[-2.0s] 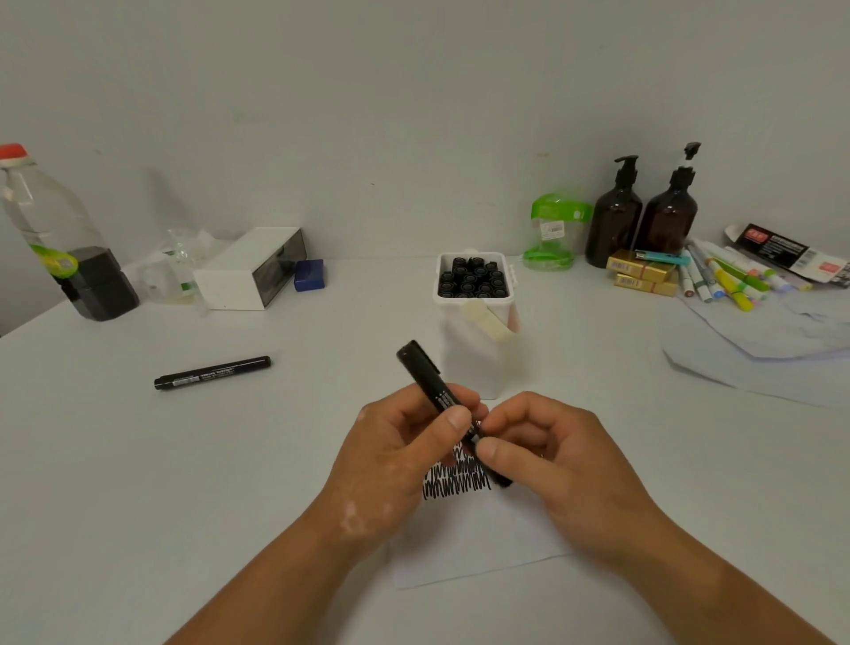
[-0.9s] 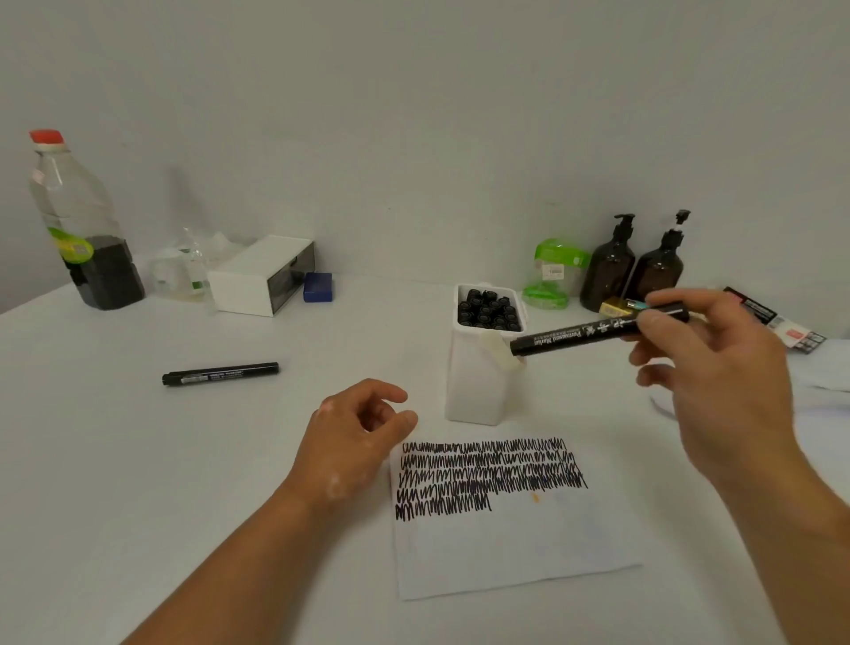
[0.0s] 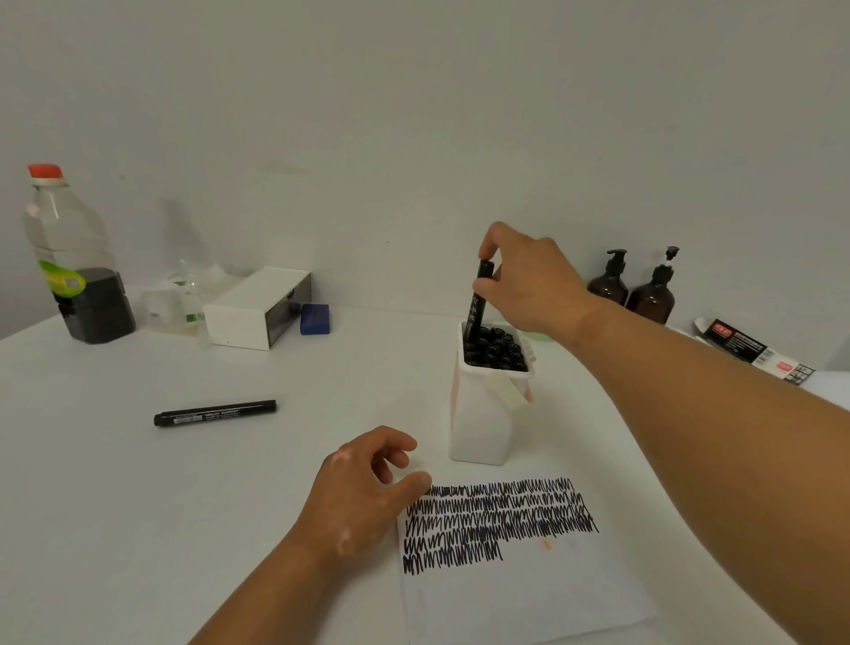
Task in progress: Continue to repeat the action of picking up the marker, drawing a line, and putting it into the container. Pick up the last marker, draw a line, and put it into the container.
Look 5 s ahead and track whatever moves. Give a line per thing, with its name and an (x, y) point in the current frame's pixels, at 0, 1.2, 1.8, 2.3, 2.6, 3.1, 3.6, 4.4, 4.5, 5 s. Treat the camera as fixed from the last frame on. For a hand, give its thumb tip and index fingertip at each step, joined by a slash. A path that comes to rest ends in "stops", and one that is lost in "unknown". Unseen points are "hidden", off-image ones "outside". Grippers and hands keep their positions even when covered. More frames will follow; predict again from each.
black marker: (477, 303) (474, 320) (474, 319) (533, 283) (527, 305) (550, 315) (519, 335) hidden hidden hidden
white plastic container of black markers: (489, 394) (490, 402) (490, 403) (486, 371) (485, 374) (486, 381) (491, 386) (490, 379) (489, 377) (481, 384)
left hand: (424, 473)/(417, 448) (427, 474)/(420, 454) (508, 426)/(449, 336) (496, 434)/(475, 333) (499, 437)/(481, 329) (502, 443)/(482, 331) (508, 446)/(489, 334) (502, 434)/(492, 333) (497, 432)/(490, 335) (496, 403)/(465, 330)
right hand: (480, 282)/(484, 263) (472, 296)/(478, 289) (468, 310)/(472, 295) (557, 242)/(567, 223) (549, 287)/(561, 268) (568, 295)/(587, 272) (528, 322)/(544, 309) (507, 337)/(489, 337) (508, 340)/(485, 337) (559, 359)/(554, 357)

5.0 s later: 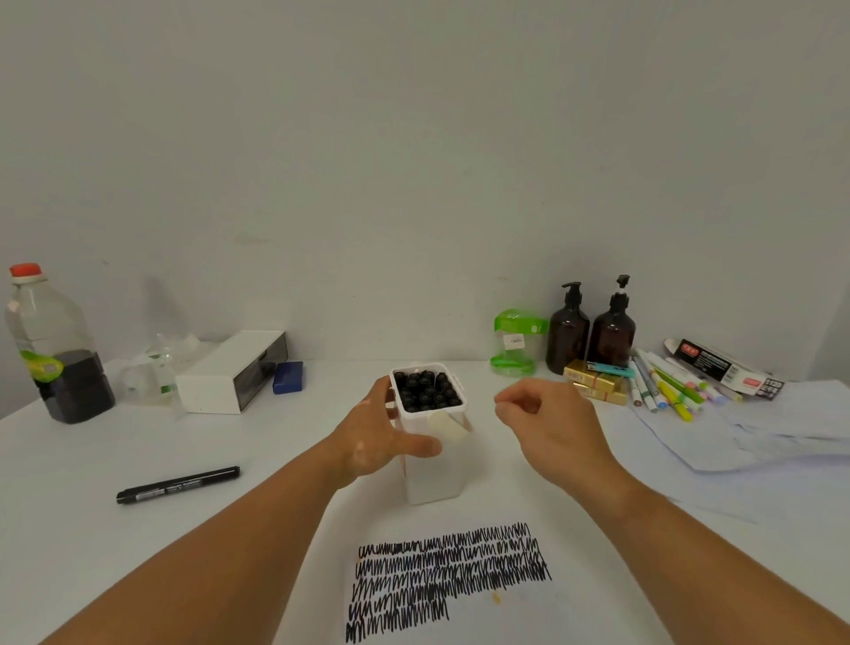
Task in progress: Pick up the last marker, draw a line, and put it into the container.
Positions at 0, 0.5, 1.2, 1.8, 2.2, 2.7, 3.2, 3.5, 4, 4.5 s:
black marker: (179, 484) (179, 484) (277, 493) (430, 527) (443, 553) (468, 575) (516, 561) (503, 580) (502, 584) (510, 580)
left hand: (441, 452)/(415, 380) (312, 449)/(314, 423) (281, 486)/(286, 491) (404, 534)/(406, 502) (426, 565)/(444, 551) (461, 587)/(450, 595) outside/(452, 551) outside/(448, 562) stops
right hand: (499, 403)/(493, 402) (488, 526)/(492, 520) (471, 551)/(473, 552) (459, 545)/(459, 536) (458, 553)/(451, 531) (438, 579)/(460, 576) (482, 570)/(479, 566) (469, 590)/(464, 574) (468, 596)/(462, 576) (475, 595)/(472, 581)

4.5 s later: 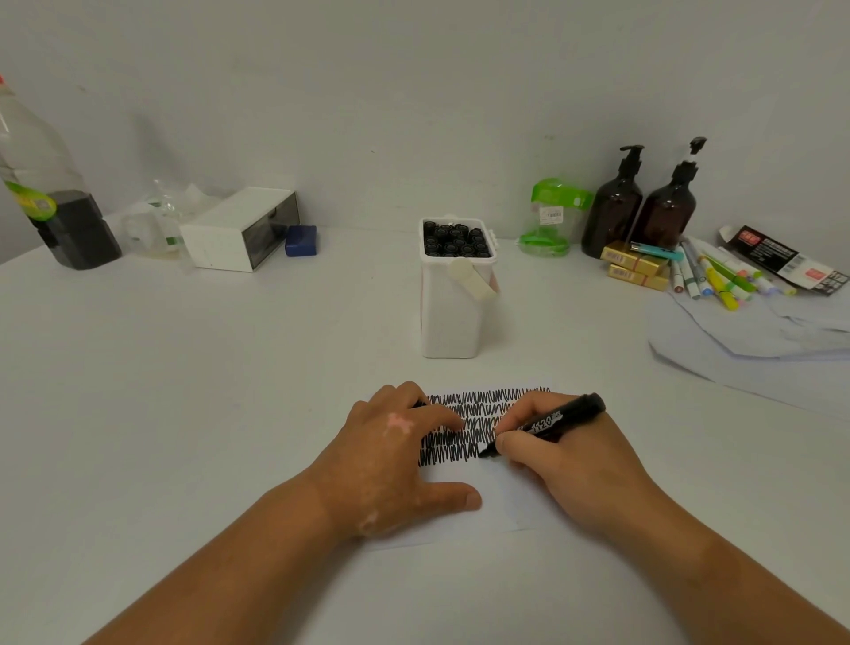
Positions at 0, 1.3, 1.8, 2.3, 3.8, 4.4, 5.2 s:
black marker: (543, 426) (543, 399) (506, 403) (523, 402) (568, 165) (470, 217) hidden
white plastic container of black markers: (454, 289) (454, 289) (454, 289) (454, 289) (434, 317) (435, 307) (439, 302)
left hand: (486, 497)/(468, 415) (468, 419)/(480, 398) (450, 377)/(444, 405) (489, 383)/(486, 394) (463, 383)/(418, 251) (462, 375)/(422, 245) (460, 367)/(424, 246)
right hand: (499, 440)/(495, 429) (553, 405)/(536, 398) (513, 416)/(507, 412) (526, 427)/(519, 412) (546, 185)/(566, 162) (471, 208)/(454, 177) (455, 231)/(436, 240)

